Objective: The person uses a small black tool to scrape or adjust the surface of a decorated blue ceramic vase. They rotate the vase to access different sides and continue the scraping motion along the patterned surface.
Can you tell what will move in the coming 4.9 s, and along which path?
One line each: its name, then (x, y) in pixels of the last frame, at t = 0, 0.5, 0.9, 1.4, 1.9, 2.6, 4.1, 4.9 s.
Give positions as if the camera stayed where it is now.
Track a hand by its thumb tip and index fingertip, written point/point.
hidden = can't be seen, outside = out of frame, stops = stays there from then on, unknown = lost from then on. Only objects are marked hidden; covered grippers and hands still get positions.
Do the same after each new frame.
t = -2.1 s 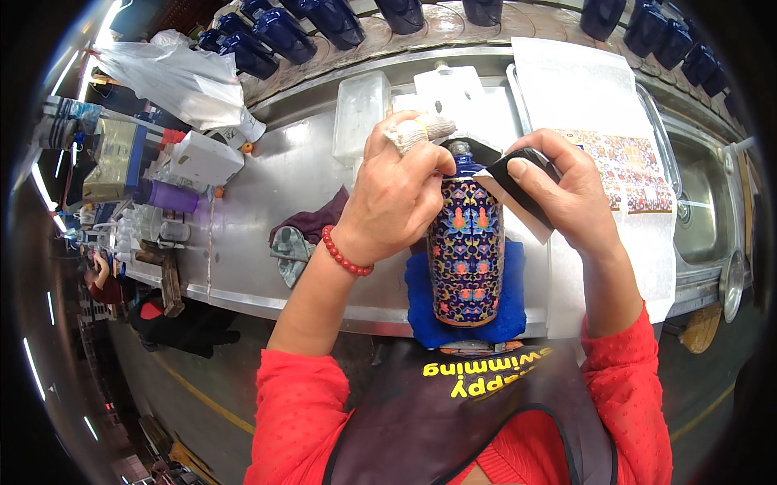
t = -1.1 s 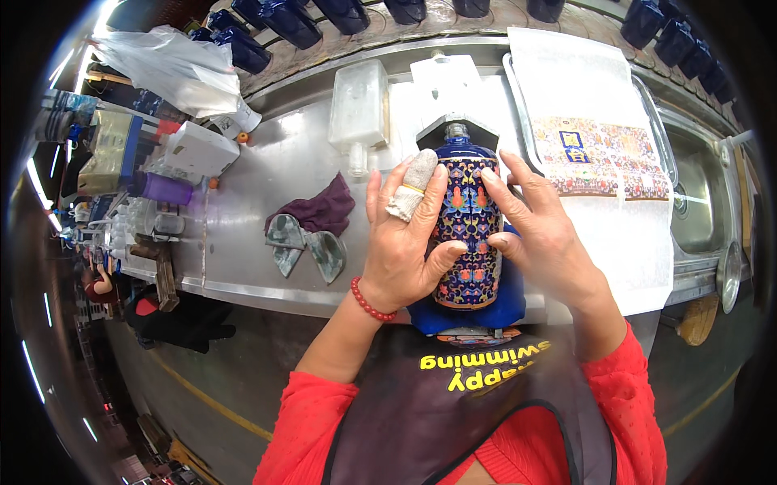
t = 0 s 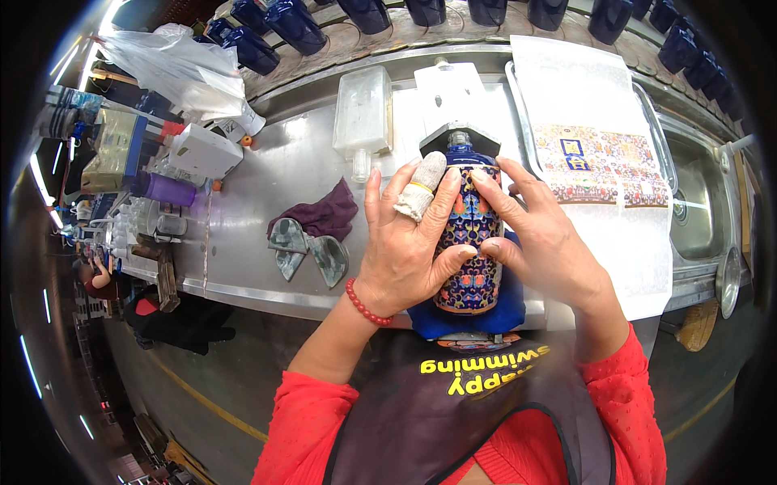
small black scraper: hidden hidden (525, 175) (473, 277) (505, 250) (528, 269) hidden hidden
left hand: (477, 254)/(454, 173) (478, 254)/(456, 175) (487, 272)/(475, 204) (453, 297)/(423, 201) (454, 325)/(431, 242) (465, 330)/(467, 290) (469, 312)/(448, 223) (489, 299)/(470, 225)
right hand: (487, 247)/(477, 179) (487, 248)/(479, 179) (519, 185)/(513, 163) (492, 293)/(482, 285) (490, 278)/(480, 269) (519, 280)/(522, 264) (498, 253)/(486, 215) (490, 263)/(488, 215)

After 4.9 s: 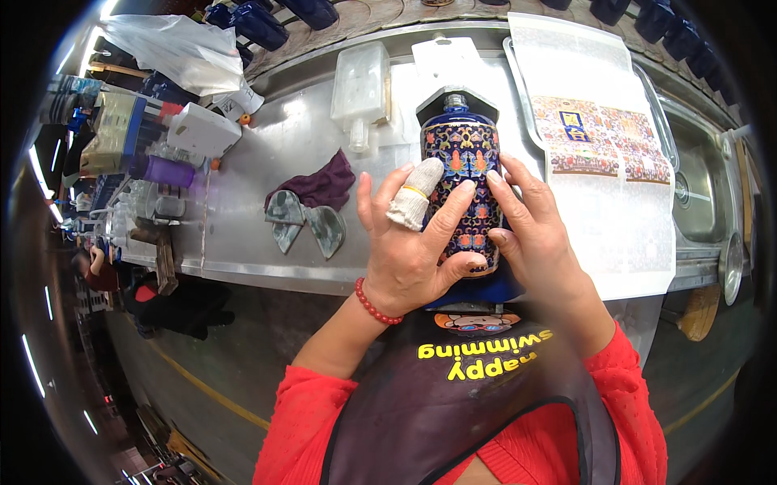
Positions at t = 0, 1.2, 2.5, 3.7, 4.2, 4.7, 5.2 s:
left hand: (489, 263)/(468, 186) (488, 266)/(450, 167) (452, 205)/(435, 138) (468, 213)/(447, 143) (471, 213)/(446, 146) (470, 215)/(453, 151) (475, 236)/(458, 162)
right hand: (489, 229)/(487, 177) (478, 244)/(482, 180) (478, 242)/(486, 173) (477, 240)/(484, 169) (474, 233)/(481, 160) (472, 229)/(475, 161) (474, 236)/(478, 166)

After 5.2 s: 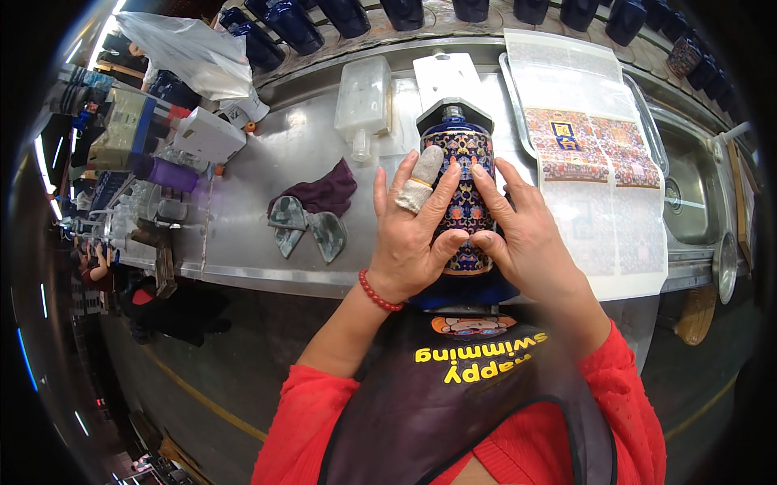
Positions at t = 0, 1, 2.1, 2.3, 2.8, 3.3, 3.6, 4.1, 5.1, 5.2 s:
left hand: (471, 237)/(455, 168) (461, 261)/(447, 200) (441, 308)/(410, 227) (466, 327)/(429, 246) (453, 267)/(426, 210) (457, 267)/(433, 202) (465, 266)/(430, 192) (462, 270)/(441, 201) (464, 274)/(439, 213) (459, 289)/(453, 249)
right hand: (470, 238)/(474, 172) (478, 258)/(477, 199) (482, 254)/(480, 197) (481, 254)/(483, 195) (489, 254)/(503, 186) (494, 290)/(482, 249) (496, 291)/(472, 268) (496, 273)/(476, 262) stops

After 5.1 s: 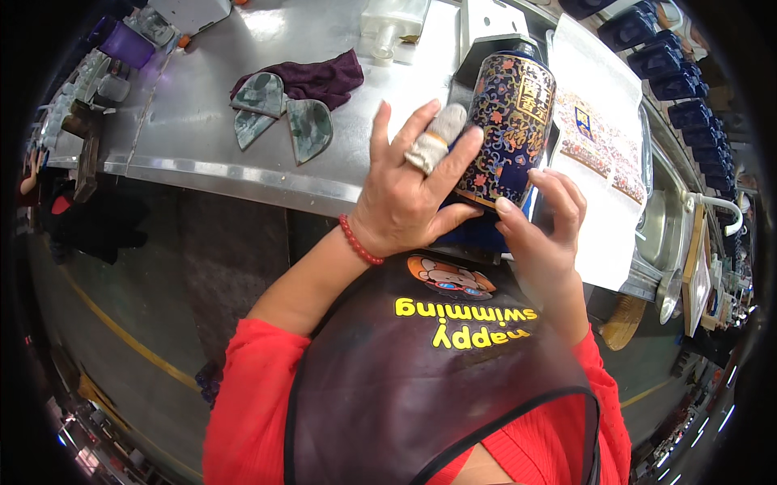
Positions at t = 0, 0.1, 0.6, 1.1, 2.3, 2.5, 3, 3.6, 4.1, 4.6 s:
left hand: (473, 214)/(480, 138) (468, 229)/(483, 183) (456, 233)/(465, 192) (456, 238)/(457, 186) (461, 228)/(481, 189) (460, 231)/(485, 202) (471, 236)/(504, 226) (481, 254)/(501, 232) (468, 211)/(494, 190) (458, 221)/(474, 195)
right hand: (505, 221)/(498, 206) (505, 221)/(496, 206) (495, 221)/(485, 205) (504, 220)/(502, 199) (512, 216)/(502, 205) (512, 220)/(506, 209) (516, 220)/(526, 208) (533, 209)/(561, 187) (554, 208)/(568, 184) (548, 202)/(568, 186)

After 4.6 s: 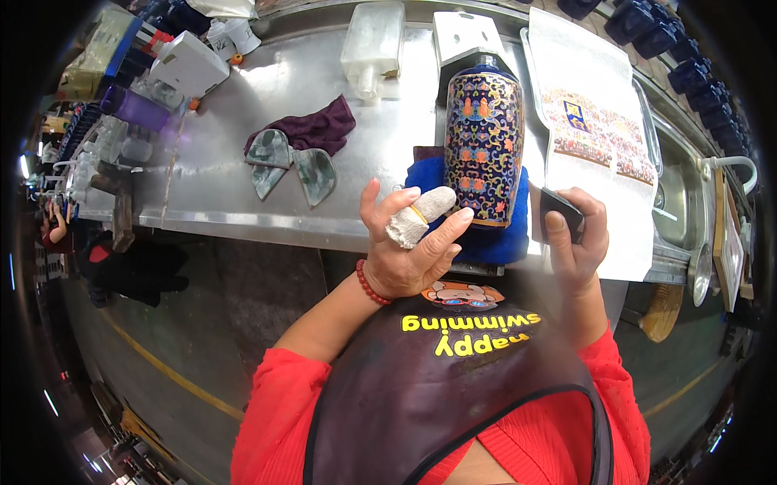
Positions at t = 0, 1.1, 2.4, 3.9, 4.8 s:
small black scraper: (560, 211) (503, 243) (495, 228) (524, 218) (522, 241)
left hand: (455, 240)/(464, 213) (477, 227)/(444, 151) (474, 232)/(437, 146) (440, 247)/(458, 224) (466, 225)/(440, 161)
right hand: (539, 206)/(554, 186) (518, 252)/(519, 246) (514, 255)/(515, 246) (510, 226)/(517, 209) (514, 252)/(522, 237)

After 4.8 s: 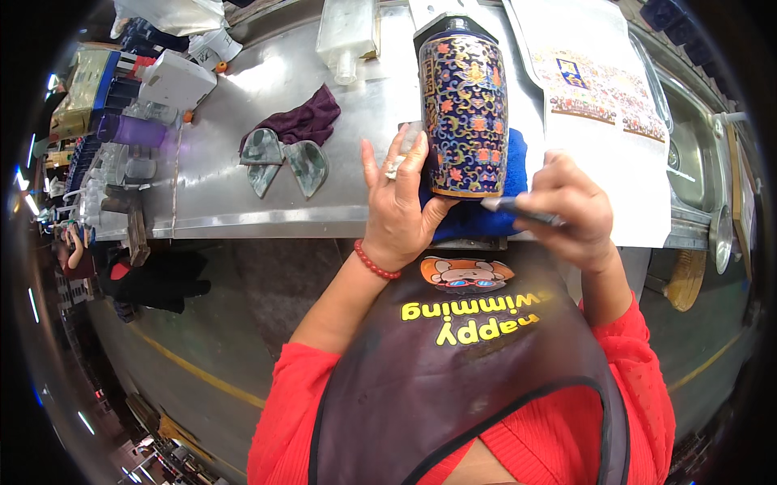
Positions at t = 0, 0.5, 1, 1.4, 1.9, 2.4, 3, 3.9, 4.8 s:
small black scraper: (520, 211) (527, 187) (528, 184) (529, 184) (529, 182) (533, 180) (541, 131) (526, 149) (471, 233)
left hand: (461, 199)/(424, 136) (451, 219)/(459, 191) (456, 212)/(472, 192) (454, 225)/(463, 188) (461, 225)/(479, 194) (456, 223)/(470, 192) (477, 200)/(473, 126) (454, 198)/(428, 112) (464, 195)/(436, 102)
right hand: (513, 223)/(518, 206) (512, 198)/(521, 177) (513, 194)/(520, 174) (515, 193)/(523, 175) (517, 191)/(523, 174) (521, 191)/(527, 174) (526, 144)/(532, 128) (516, 189)/(505, 165) (493, 248)/(482, 234)

